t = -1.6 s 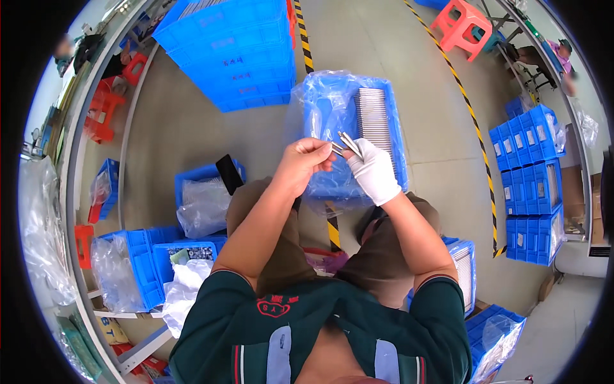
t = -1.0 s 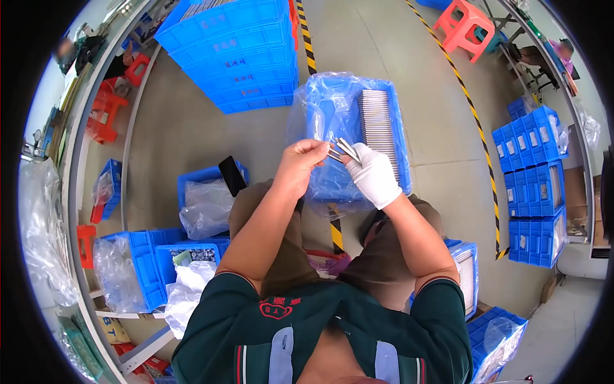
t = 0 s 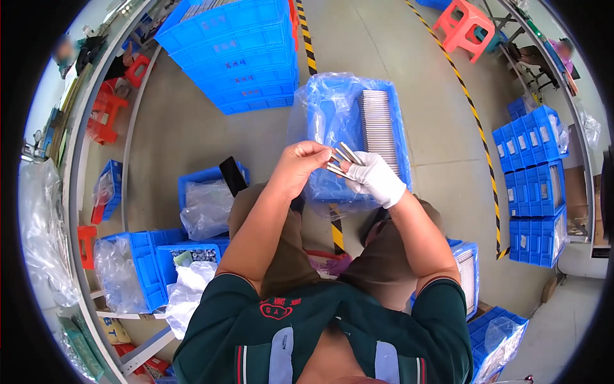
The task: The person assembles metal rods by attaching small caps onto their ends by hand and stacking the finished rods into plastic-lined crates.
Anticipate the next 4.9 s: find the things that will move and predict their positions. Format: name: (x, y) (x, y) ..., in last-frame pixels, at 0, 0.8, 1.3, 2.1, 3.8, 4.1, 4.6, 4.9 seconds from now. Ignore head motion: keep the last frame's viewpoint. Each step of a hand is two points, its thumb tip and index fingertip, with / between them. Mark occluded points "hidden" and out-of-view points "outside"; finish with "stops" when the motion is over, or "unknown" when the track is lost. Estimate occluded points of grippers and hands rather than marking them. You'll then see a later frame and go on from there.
bunch of metal rods: (347, 162) (344, 165) (341, 173) (338, 178) (342, 183) (341, 162) (353, 147) (353, 147)
left hand: (325, 150)/(330, 152) (326, 151)/(329, 152) (326, 153)/(329, 156) (327, 156)/(330, 155) (344, 144)/(339, 144) (319, 126)/(321, 132) (323, 133)/(331, 143) (323, 136)/(331, 146)
right hand: (343, 164)/(345, 174) (338, 164)/(340, 177) (341, 166)/(339, 188) (336, 171)/(334, 191) (336, 175)/(336, 186) (342, 163)/(336, 177) (356, 148)/(350, 158) (352, 151)/(351, 160)

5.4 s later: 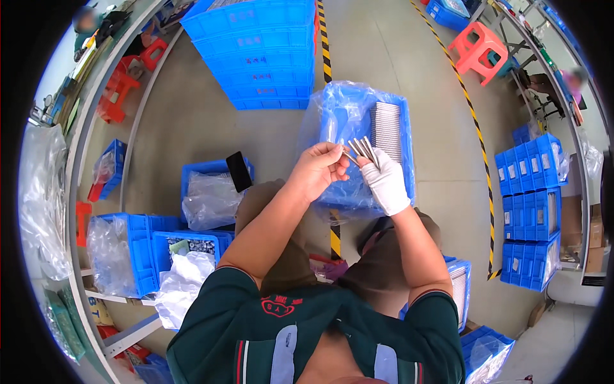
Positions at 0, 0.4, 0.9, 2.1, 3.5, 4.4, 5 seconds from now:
bunch of metal rods: (364, 154) (364, 153) (366, 153) (363, 161) (359, 168) (354, 175) (352, 174)
right hand: (361, 159)/(361, 154) (361, 158)/(361, 156) (362, 158)/(364, 157) (361, 166)/(369, 169) (358, 166)/(360, 175) (353, 169)/(356, 184) (352, 168)/(358, 184)

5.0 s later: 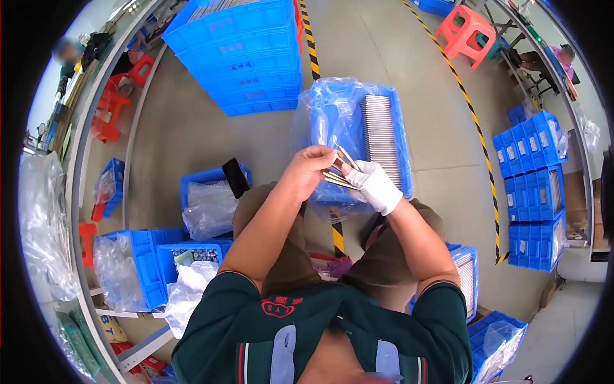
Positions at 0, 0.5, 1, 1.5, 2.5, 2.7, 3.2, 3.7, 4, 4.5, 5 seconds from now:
bunch of metal rods: (343, 171) (342, 174) (342, 179) (339, 196) (386, 161) (386, 162) hidden hidden hidden hidden hidden
left hand: (335, 154)/(338, 156) (329, 145)/(332, 150) (329, 153)/(333, 155) (356, 170)/(357, 178) (334, 142)/(340, 151) (334, 142)/(340, 150) unknown
right hand: (343, 165)/(350, 180) (340, 169)/(347, 184) (339, 173)/(345, 189) (327, 203)/(333, 204) (392, 159)/(390, 161) (392, 159)/(391, 160) (393, 152)/(393, 154) (388, 156)/(389, 157) (374, 169)/(371, 160) (384, 148)/(384, 142) (442, 283)/(442, 279)

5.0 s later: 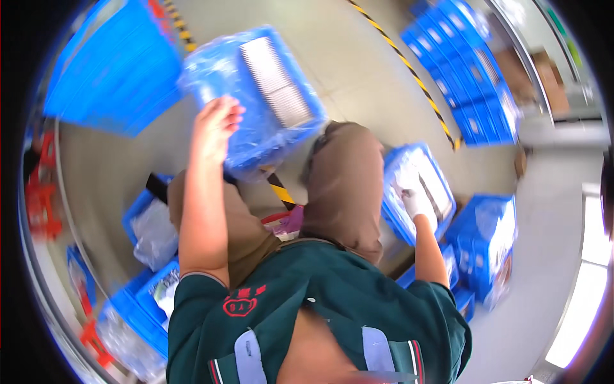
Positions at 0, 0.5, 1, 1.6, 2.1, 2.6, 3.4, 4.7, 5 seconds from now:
bunch of metal rods: hidden hidden hidden hidden hidden (407, 207) (301, 82) (242, 108) (242, 107)
white paper sheet: (408, 180) (406, 190) (409, 182) (402, 198) (419, 191) (411, 185) hidden hidden hidden
left hand: (223, 98)/(231, 101) (225, 102)/(230, 107) (221, 107)/(224, 112) (222, 112)/(225, 118) (232, 108)/(236, 114) (222, 109)/(226, 113) (221, 105)/(230, 112) (215, 111)/(222, 113) (221, 116)/(226, 117)
right hand: (405, 188)/(404, 184) (395, 200)/(394, 198) (411, 200)/(412, 201) (408, 212)/(410, 208) (423, 205)/(423, 201) (418, 202)/(420, 202) (301, 87)/(300, 94) (241, 113)/(247, 116) (241, 113)/(247, 113)

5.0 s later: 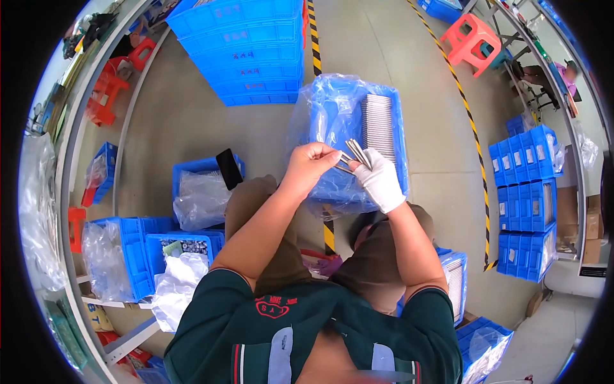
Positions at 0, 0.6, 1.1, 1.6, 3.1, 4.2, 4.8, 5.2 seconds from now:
bunch of metal rods: (356, 156) (352, 160) (354, 165) (352, 168) (340, 180) (348, 157) (354, 158) (340, 193)
left hand: (338, 153)/(340, 156) (334, 151)/(336, 153) (329, 144)/(333, 147) (331, 152)/(333, 154) (330, 151)/(333, 155) (339, 141)/(346, 142) (342, 142)/(348, 154) (350, 159)/(342, 159)
right hand: (354, 161)/(357, 164) (349, 164)/(357, 165) (354, 162)/(353, 172) (351, 166)/(350, 175) (338, 175)/(340, 190) (339, 144)/(344, 136) (369, 137)/(359, 147) (332, 191)/(329, 198)

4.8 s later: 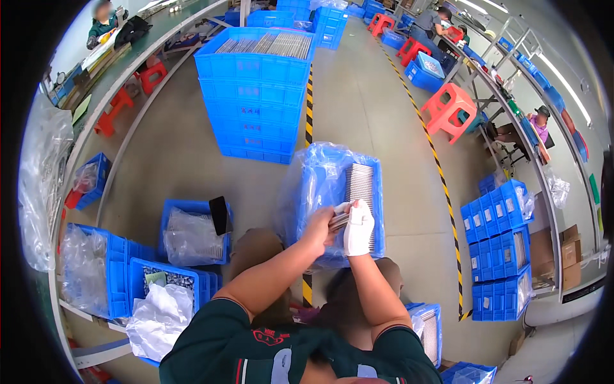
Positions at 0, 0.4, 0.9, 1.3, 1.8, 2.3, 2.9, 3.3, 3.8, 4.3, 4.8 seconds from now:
bunch of metal rods: (340, 219) (326, 247) (349, 217) (348, 217) (347, 216) (345, 217) (340, 220) (341, 222) (338, 224) stops
left hand: (329, 205)/(334, 215) (337, 219)/(329, 219) (312, 190)/(315, 201) (323, 203)/(327, 212) (324, 207)/(327, 215) (325, 210)/(327, 215) (323, 210)/(326, 214) (328, 215)/(331, 219) (327, 214)/(327, 216) stops
right hand: (354, 201)/(345, 209) (320, 245)/(316, 252) (349, 216)/(339, 227) (344, 221)/(343, 225) (343, 222)/(345, 222) (342, 221)/(350, 217) (337, 224)/(339, 224) (339, 227)/(345, 226) (337, 227)/(341, 229) stops

